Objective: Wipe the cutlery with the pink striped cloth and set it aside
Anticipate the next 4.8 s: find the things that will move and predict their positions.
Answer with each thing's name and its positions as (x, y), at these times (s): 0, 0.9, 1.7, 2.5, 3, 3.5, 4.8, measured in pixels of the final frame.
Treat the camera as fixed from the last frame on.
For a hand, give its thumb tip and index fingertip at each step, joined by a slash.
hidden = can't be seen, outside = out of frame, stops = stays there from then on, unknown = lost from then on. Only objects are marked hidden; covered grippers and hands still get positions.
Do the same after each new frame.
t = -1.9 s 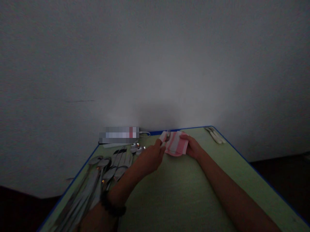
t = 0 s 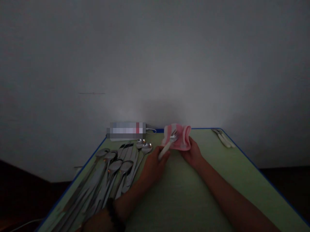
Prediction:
white-handled fork: (168, 146) (169, 155) (172, 155) (175, 156) (174, 159) (174, 162) (175, 157)
pink striped cloth: (178, 137) (173, 141) (174, 141) (176, 141) (174, 143) (174, 144) (175, 140)
pile of steel spoons and knives: (106, 178) (106, 178) (106, 178) (106, 178) (109, 194) (117, 189) (119, 173)
left hand: (168, 152)/(167, 152) (172, 158)/(173, 155) (172, 160)/(172, 155) (173, 163)/(171, 166) (124, 168)/(115, 153) (138, 164)/(128, 149) (174, 163)/(170, 162)
right hand: (183, 135)/(180, 133) (179, 138)/(174, 138) (180, 136)/(174, 139) (178, 138)/(176, 137) (177, 139)/(175, 138) (176, 141)/(175, 140) (179, 137)/(175, 137)

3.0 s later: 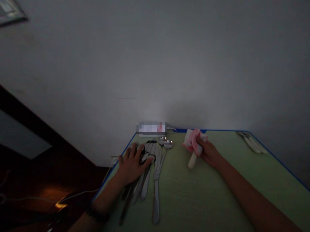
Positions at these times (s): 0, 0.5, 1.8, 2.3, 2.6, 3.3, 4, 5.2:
white-handled fork: (194, 157) (194, 159) (195, 154) (189, 150) (189, 143) (191, 150) (194, 148) (193, 144)
pink striped cloth: (194, 141) (194, 142) (194, 138) (192, 137) (195, 136) (194, 140) (196, 137) (200, 137)
pile of steel spoons and knives: (141, 175) (147, 173) (148, 161) stops
left hand: (151, 158)/(143, 145) (162, 156)/(153, 143) (194, 159)/(190, 158) (189, 155)/(189, 156) (189, 152)/(189, 155) (193, 157)/(192, 156) (193, 156)/(192, 156) (190, 151)/(191, 154)
right hand: (196, 138)/(195, 137) (196, 139)/(194, 139) (199, 135)/(195, 135) (200, 133)/(194, 132) (200, 135)/(197, 132) (199, 133)/(194, 134) (200, 134)/(195, 136) (207, 131)/(199, 132)

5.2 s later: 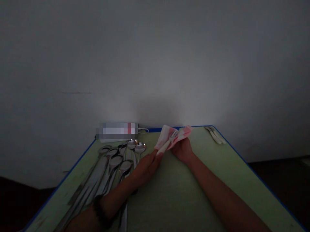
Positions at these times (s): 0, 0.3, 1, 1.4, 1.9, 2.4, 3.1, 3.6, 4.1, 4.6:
white-handled fork: (166, 145) (163, 150) (165, 149) (161, 151) (163, 148) stops
pink striped cloth: (172, 137) (167, 138) stops
left hand: (162, 154)/(163, 156) (164, 157)/(165, 153) (164, 159)/(164, 163) (163, 155)/(162, 167) (163, 155)/(163, 153) (162, 155)/(163, 155) stops
right hand: (179, 130)/(172, 132) (171, 134)/(169, 135) (172, 133)/(170, 134) (165, 139)/(163, 140) (170, 135)/(166, 136) stops

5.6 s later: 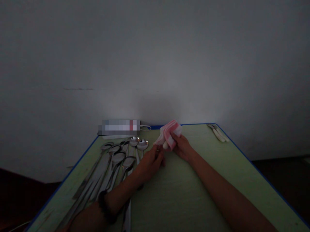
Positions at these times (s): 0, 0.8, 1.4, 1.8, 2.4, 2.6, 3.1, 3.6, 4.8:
left hand: (164, 153)/(166, 154) (164, 152)/(165, 153) (164, 152)/(165, 153) (163, 152)/(165, 154) (165, 150)/(167, 159) (164, 150)/(167, 158) (164, 150)/(166, 160) (165, 152)/(166, 161) (163, 147)/(165, 157)
right hand: (172, 133)/(170, 133) (171, 133)/(168, 134) (171, 133)/(168, 133) (171, 134)/(168, 134) (165, 145)/(162, 140) (164, 150)/(162, 144) (165, 143)/(161, 140) (164, 144)/(161, 138) unknown

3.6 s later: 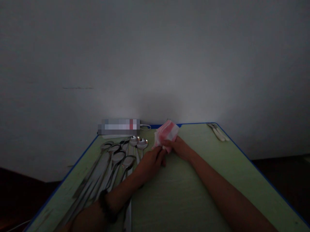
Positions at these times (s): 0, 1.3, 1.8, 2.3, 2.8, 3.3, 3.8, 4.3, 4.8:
white-handled fork: hidden (163, 143) (163, 144) (163, 144) (164, 145) (164, 146) (165, 148) (168, 145) (163, 151)
left hand: (165, 151)/(166, 160) (162, 146)/(165, 156) (162, 152)/(162, 152) (164, 150)/(162, 154) (164, 148)/(163, 157) (166, 150)/(167, 153) (167, 154)/(167, 157) (167, 155)/(166, 164) (167, 154)/(171, 151)

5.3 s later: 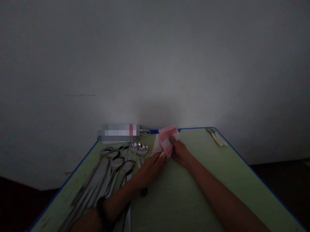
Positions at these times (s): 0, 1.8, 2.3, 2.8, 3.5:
white-handled fork: (163, 155) (168, 151) (165, 149) (164, 156) (163, 155)
left hand: (164, 156)/(168, 164) (167, 158)/(169, 162) (165, 156)/(167, 160) (168, 158)/(173, 152) (168, 158)/(172, 153)

